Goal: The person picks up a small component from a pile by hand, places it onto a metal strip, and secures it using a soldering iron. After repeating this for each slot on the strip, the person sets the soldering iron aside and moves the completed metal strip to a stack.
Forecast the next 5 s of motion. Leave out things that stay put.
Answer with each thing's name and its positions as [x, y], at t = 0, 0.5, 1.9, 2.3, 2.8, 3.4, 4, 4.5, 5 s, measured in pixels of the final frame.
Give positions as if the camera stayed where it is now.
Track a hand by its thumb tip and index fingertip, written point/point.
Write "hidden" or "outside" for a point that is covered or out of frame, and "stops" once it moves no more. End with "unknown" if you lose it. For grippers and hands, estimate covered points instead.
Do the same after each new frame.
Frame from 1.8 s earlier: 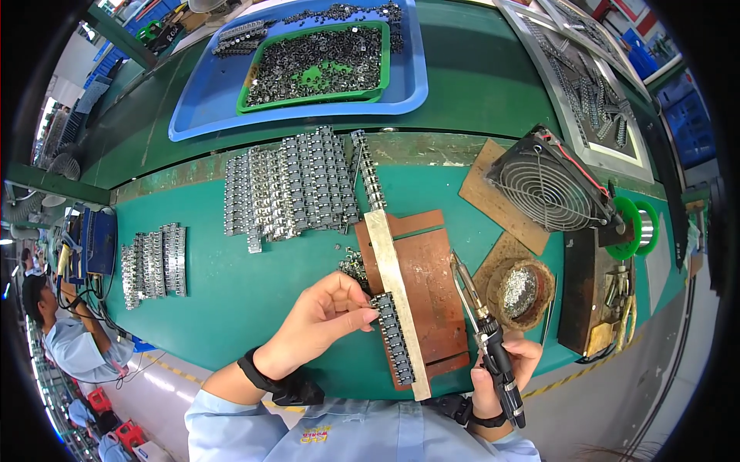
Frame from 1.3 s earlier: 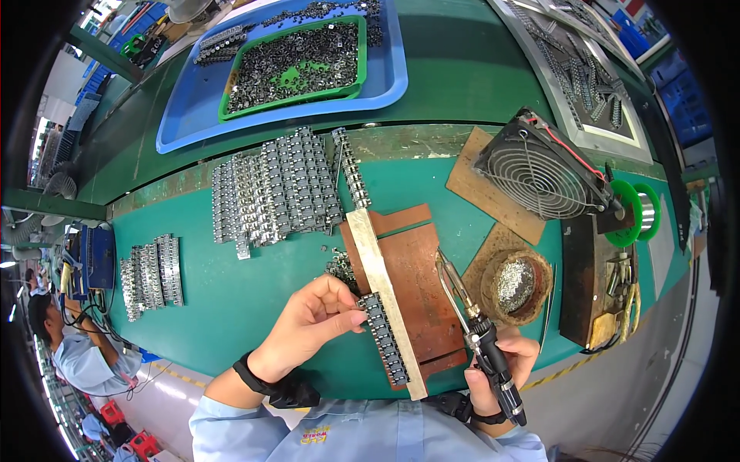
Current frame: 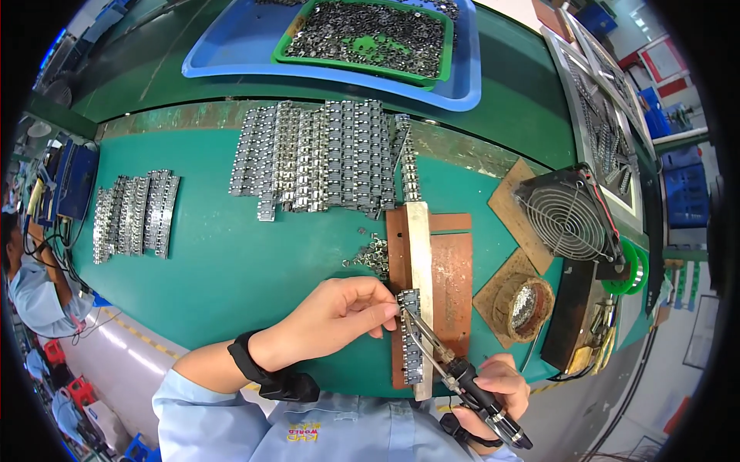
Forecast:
black soldering iron: [460, 377] [464, 373] [500, 366] [510, 349] [491, 351] [486, 353] [484, 354] [470, 382] [462, 381]
small metal component: hidden hidden hidden hidden [345, 264] [382, 315] [392, 313] [395, 314] [398, 314]
left hand: [393, 309]/[395, 314] [396, 308]/[394, 317] [397, 310]/[397, 316] [376, 296]/[372, 297] [340, 276]/[339, 261] [368, 320]/[373, 312] [387, 318]/[383, 305] [390, 318]/[392, 320] [393, 318]/[396, 323]
right hand: [444, 406]/[482, 382] [448, 405]/[486, 378] [470, 411]/[514, 371] [495, 380]/[522, 353] [473, 379]/[507, 355] [469, 383]/[502, 354] [467, 386]/[499, 356] [453, 414]/[489, 382] [448, 411]/[479, 382]

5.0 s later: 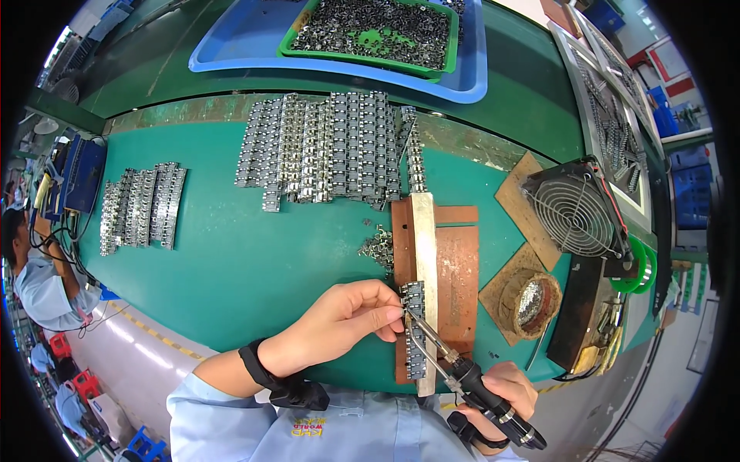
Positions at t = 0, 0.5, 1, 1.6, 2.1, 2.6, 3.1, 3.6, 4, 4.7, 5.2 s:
black soldering iron: [466, 378] [465, 378] [466, 379] [460, 381] [496, 355] [491, 352] [489, 352] [490, 350] [490, 352] stops
small metal component: hidden hidden hidden hidden hidden hidden hidden [357, 252] [349, 254] [376, 311] [379, 320]
left hand: [397, 312]/[400, 317] [397, 312]/[401, 317] [397, 312]/[401, 317] [395, 311]/[399, 316] [393, 311]/[397, 315] [357, 282]/[355, 279] [390, 299]/[389, 306] [352, 257]/[350, 244] [349, 267]/[351, 249] [369, 316]/[373, 305] [373, 324]/[376, 317]
right hand: [451, 408]/[483, 379] [449, 407]/[484, 380] [451, 411]/[484, 382] [445, 412]/[478, 385] [472, 381]/[507, 361] [473, 378]/[505, 357] [470, 380]/[500, 357] stops

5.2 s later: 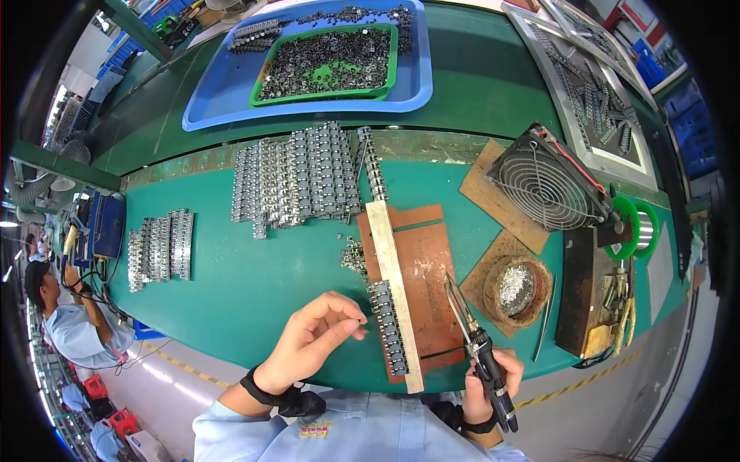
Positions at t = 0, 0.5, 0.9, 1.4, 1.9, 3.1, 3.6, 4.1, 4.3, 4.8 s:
black soldering iron: [479, 348] [477, 347] [477, 348] [478, 346] [482, 346] [451, 376] [452, 379] [451, 379] [449, 381] [499, 364]
small metal component: [360, 321] [372, 319] [370, 312] [374, 313] [379, 315] hidden [383, 316] stops
left hand: [353, 325]/[357, 319] [365, 323]/[365, 315] [365, 319]/[361, 295] [370, 319]/[368, 298] [374, 319]/[378, 326] unknown
right hand: [464, 378]/[494, 353] [461, 379]/[493, 353] [461, 378]/[492, 353] [462, 378]/[493, 353] [466, 377]/[498, 350] [442, 409]/[470, 378] [444, 409]/[471, 384] [442, 409]/[469, 384] [440, 410]/[467, 385] [478, 395]/[511, 375]

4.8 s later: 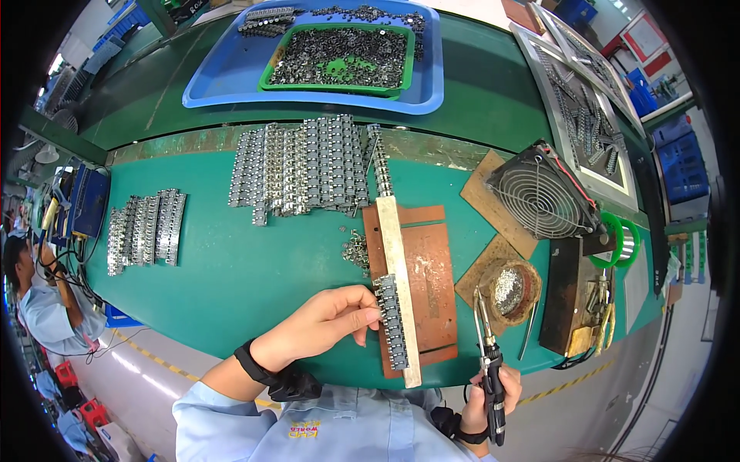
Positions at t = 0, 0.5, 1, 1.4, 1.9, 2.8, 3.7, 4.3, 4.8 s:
black soldering iron: [490, 360] [483, 351] [479, 353] [481, 354] [482, 353] [482, 352] [481, 352] [481, 359] [444, 382]
small metal component: hidden hidden hidden hidden [341, 258] [357, 302] [378, 324] stops
left hand: [376, 315]/[377, 321] [341, 287]/[341, 282] [369, 317]/[368, 317] [364, 307]/[364, 306] [333, 265]/[331, 253] [347, 306]/[347, 297] [372, 328]/[367, 322] [372, 326]/[373, 322] [378, 328]/[378, 323]
right hand: [470, 390]/[502, 371] [466, 380]/[496, 358] [461, 384]/[491, 360] [463, 386]/[492, 362] [463, 386]/[493, 362] [464, 380]/[490, 361] [464, 383]/[492, 359] [470, 388]/[495, 366] [436, 410]/[459, 387]

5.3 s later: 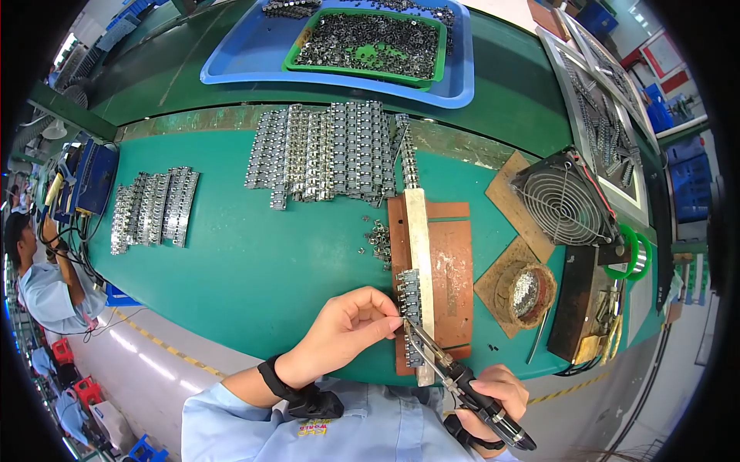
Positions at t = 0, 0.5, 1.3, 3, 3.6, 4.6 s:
black soldering iron: [461, 379] [466, 380] [474, 381] [494, 340] [497, 343] [490, 358]
small metal component: hidden hidden hidden [380, 313] [397, 323] [394, 324]
left hand: [396, 323]/[395, 318] [397, 323]/[396, 318] [396, 323]/[394, 318] [370, 321]/[376, 310] [388, 331]/[391, 322] [388, 325]/[384, 320]
right hand: [448, 408]/[475, 384] [456, 415]/[482, 387] [459, 413]/[489, 387] [479, 363]/[502, 355] [480, 367]/[503, 358] [469, 379]/[500, 366]

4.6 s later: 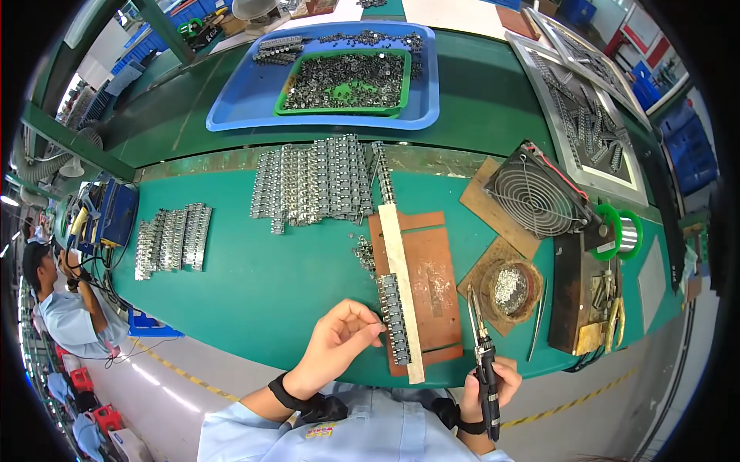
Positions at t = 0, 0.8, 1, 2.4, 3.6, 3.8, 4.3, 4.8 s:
black soldering iron: [484, 357] [481, 357] [481, 356] [445, 386] [446, 385] stops
right hand: [465, 379]/[496, 364] [460, 379]/[492, 365] [461, 379]/[492, 366] [434, 418]/[463, 394] [437, 416]/[463, 393] [440, 419]/[469, 396] [436, 420]/[464, 394] [442, 413]/[476, 388]

